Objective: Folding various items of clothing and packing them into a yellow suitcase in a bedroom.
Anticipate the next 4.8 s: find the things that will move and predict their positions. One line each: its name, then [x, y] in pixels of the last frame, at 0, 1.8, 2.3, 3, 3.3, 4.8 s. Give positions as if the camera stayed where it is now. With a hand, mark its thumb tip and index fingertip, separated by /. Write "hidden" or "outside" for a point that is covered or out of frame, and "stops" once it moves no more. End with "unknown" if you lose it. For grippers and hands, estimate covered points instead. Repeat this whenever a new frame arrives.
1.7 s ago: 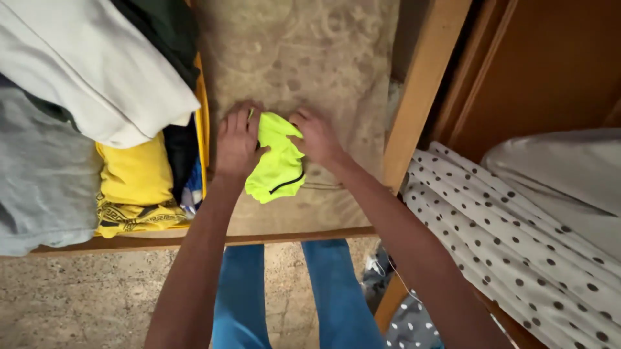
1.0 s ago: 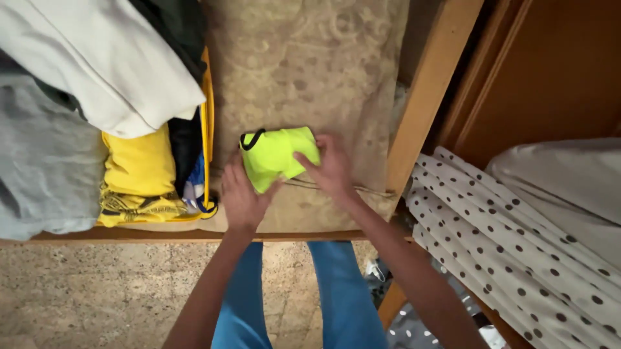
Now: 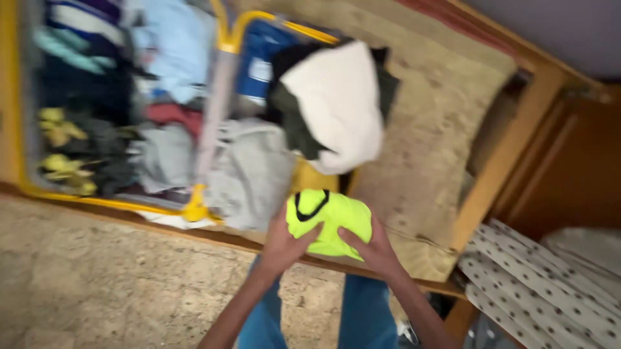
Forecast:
neon yellow-green garment with black trim: [329, 223] [63, 48] stops

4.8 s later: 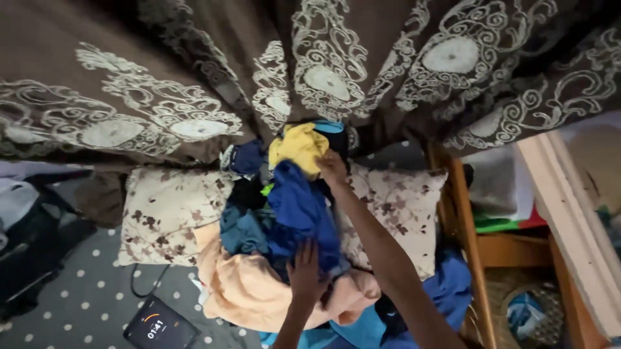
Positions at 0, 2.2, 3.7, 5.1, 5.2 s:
yellow long-sleeved motorcycle print shirt: [299, 148] outside outside outside outside
royal blue garment: [303, 218] outside hidden hidden hidden
right hand: [314, 160]/[318, 153] outside outside outside outside

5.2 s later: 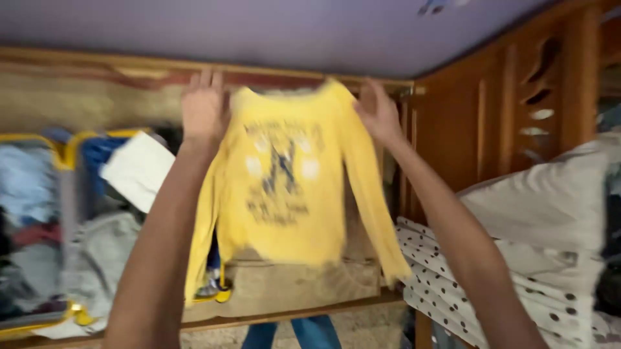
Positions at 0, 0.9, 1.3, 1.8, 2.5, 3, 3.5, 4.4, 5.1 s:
yellow long-sleeved motorcycle print shirt: [283, 174] [273, 171] [283, 192] [283, 189] [288, 191] [290, 193] [292, 206] [300, 244] [301, 225]
left hand: [227, 95]/[222, 75] [292, 257]/[298, 247] [309, 273]/[301, 258] [209, 239]/[200, 220] [288, 205]/[275, 197] [272, 177]/[266, 137] [264, 186]/[264, 163] [282, 253]/[277, 226] [276, 245]/[284, 236]
right hand: [355, 103]/[368, 86] [341, 136]/[342, 126] [372, 186]/[377, 171] [347, 185]/[364, 169] [308, 231]/[317, 222] [294, 195]/[314, 156] [305, 188]/[309, 168] [313, 247]/[329, 217] [328, 247]/[333, 235]

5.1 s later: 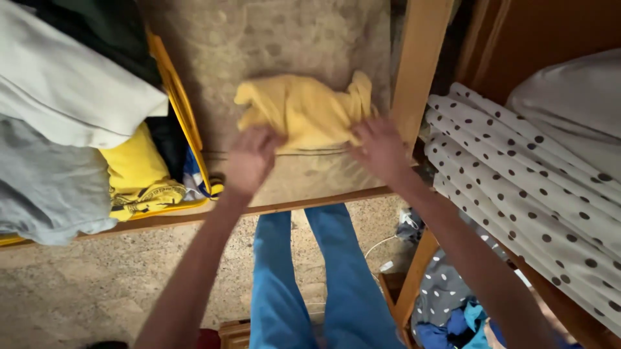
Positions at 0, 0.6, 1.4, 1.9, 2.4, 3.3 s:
yellow long-sleeved motorcycle print shirt: [306, 114] [313, 114] [268, 131] [270, 127] [230, 213] outside
left hand: [269, 147]/[279, 134] [294, 124]/[256, 94] [266, 163]/[257, 145] [274, 141]/[262, 128] [225, 247]/[227, 224] outside
right hand: [348, 146]/[357, 128] [337, 125]/[349, 110] [258, 171]/[265, 141] [286, 139]/[301, 109] [247, 239]/[246, 204] outside

